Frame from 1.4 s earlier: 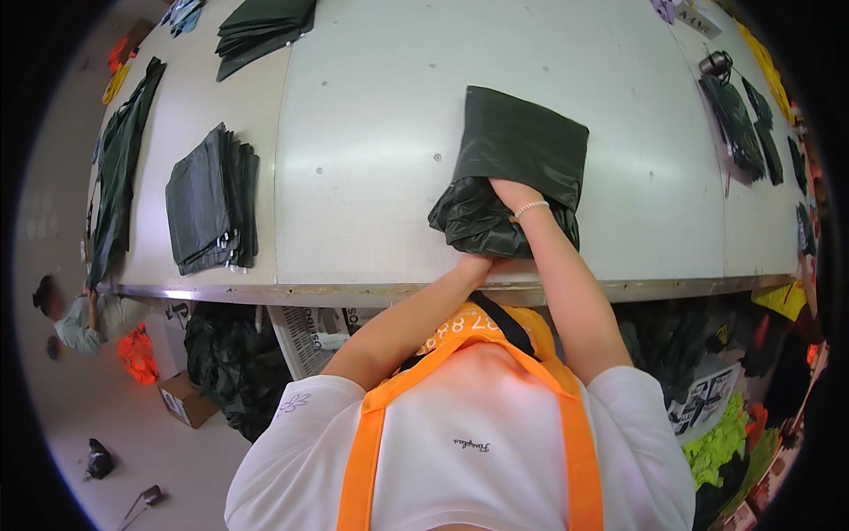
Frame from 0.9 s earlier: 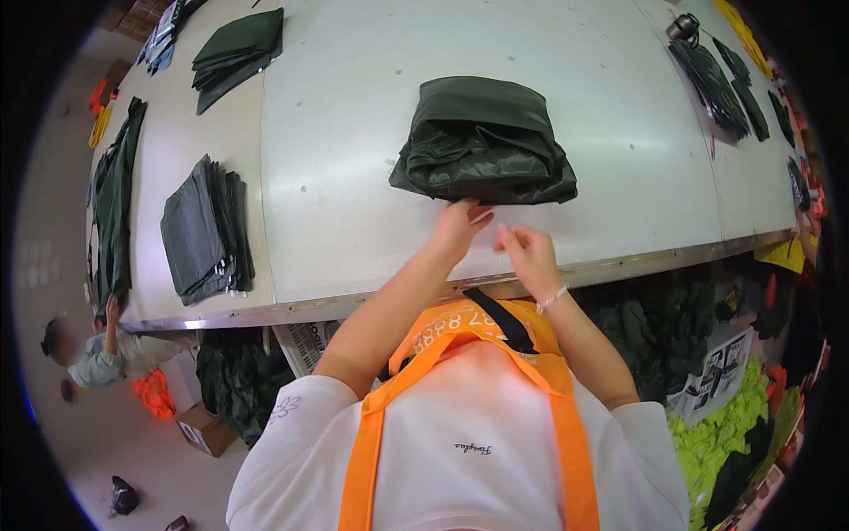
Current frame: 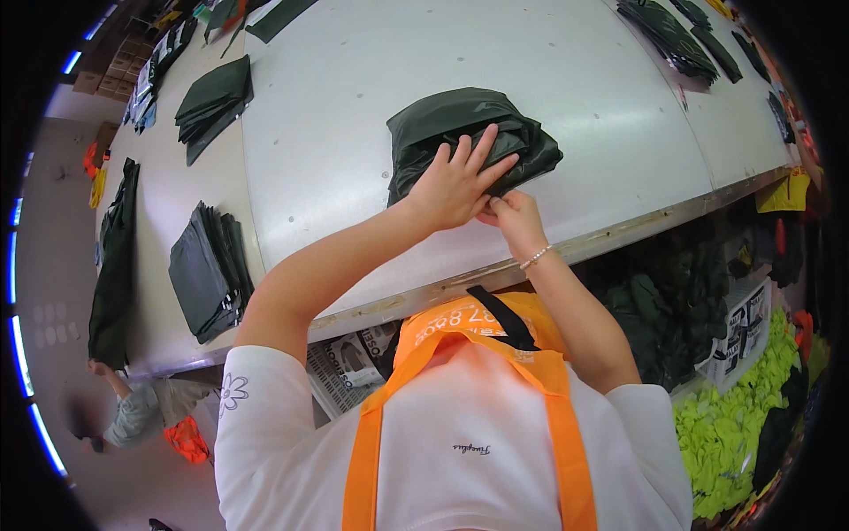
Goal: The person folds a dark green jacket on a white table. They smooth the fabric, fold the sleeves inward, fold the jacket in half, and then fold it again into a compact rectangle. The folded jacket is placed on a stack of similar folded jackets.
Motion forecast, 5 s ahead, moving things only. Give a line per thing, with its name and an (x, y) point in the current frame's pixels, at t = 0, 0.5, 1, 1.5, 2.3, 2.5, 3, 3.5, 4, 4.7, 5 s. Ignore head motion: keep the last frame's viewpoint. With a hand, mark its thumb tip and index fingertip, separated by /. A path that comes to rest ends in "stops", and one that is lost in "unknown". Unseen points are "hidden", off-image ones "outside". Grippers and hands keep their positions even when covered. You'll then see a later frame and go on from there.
dark green jacket in matching pouch: (467, 143) (483, 142) (477, 149) (487, 165) (510, 179) (509, 174) (514, 180) (485, 216) (464, 221) (458, 214) (450, 219)
left hand: (485, 187)/(514, 152) (488, 164)/(522, 140) (514, 198)/(520, 181) (521, 202)/(547, 184) (542, 207)/(552, 183) (537, 240)/(541, 224) (532, 247)/(541, 230) (521, 219)/(522, 185) (511, 207)/(507, 174) (495, 201)/(493, 182) (472, 177)/(467, 145)
right hand: (491, 196)/(482, 199) (506, 196)/(507, 191) (555, 199)/(563, 191) (542, 229)/(532, 219) (543, 250)/(542, 244) (542, 253)/(542, 247) (540, 260)/(539, 258) (549, 236)/(550, 213) (523, 203)/(524, 200) (498, 180)/(498, 179) (497, 181)/(495, 177)

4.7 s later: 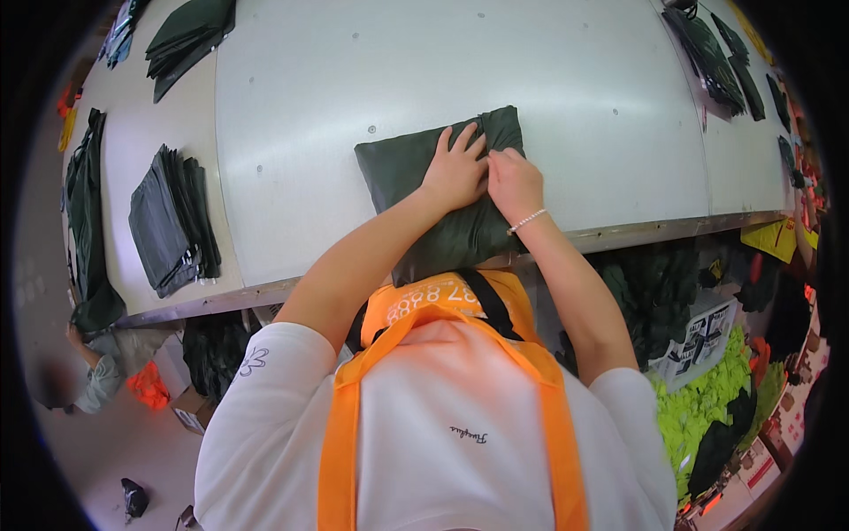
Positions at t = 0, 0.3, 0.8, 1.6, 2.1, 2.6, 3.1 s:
dark green jacket in matching pouch: (446, 190) (437, 195) (451, 203) (444, 197) (444, 193) (471, 186) (480, 162)
left hand: (488, 183)/(490, 161) (468, 152)/(469, 117) (463, 127)/(461, 118) (475, 121)/(455, 118) (491, 144)/(451, 129) (570, 246)/(554, 202) (454, 209)/(405, 191)
right hand: (497, 162)/(497, 161) (495, 163)/(494, 158) (480, 120)/(471, 118) (513, 220)/(512, 218) (508, 232)/(508, 227) (597, 212)/(565, 208) (553, 167)/(552, 165)

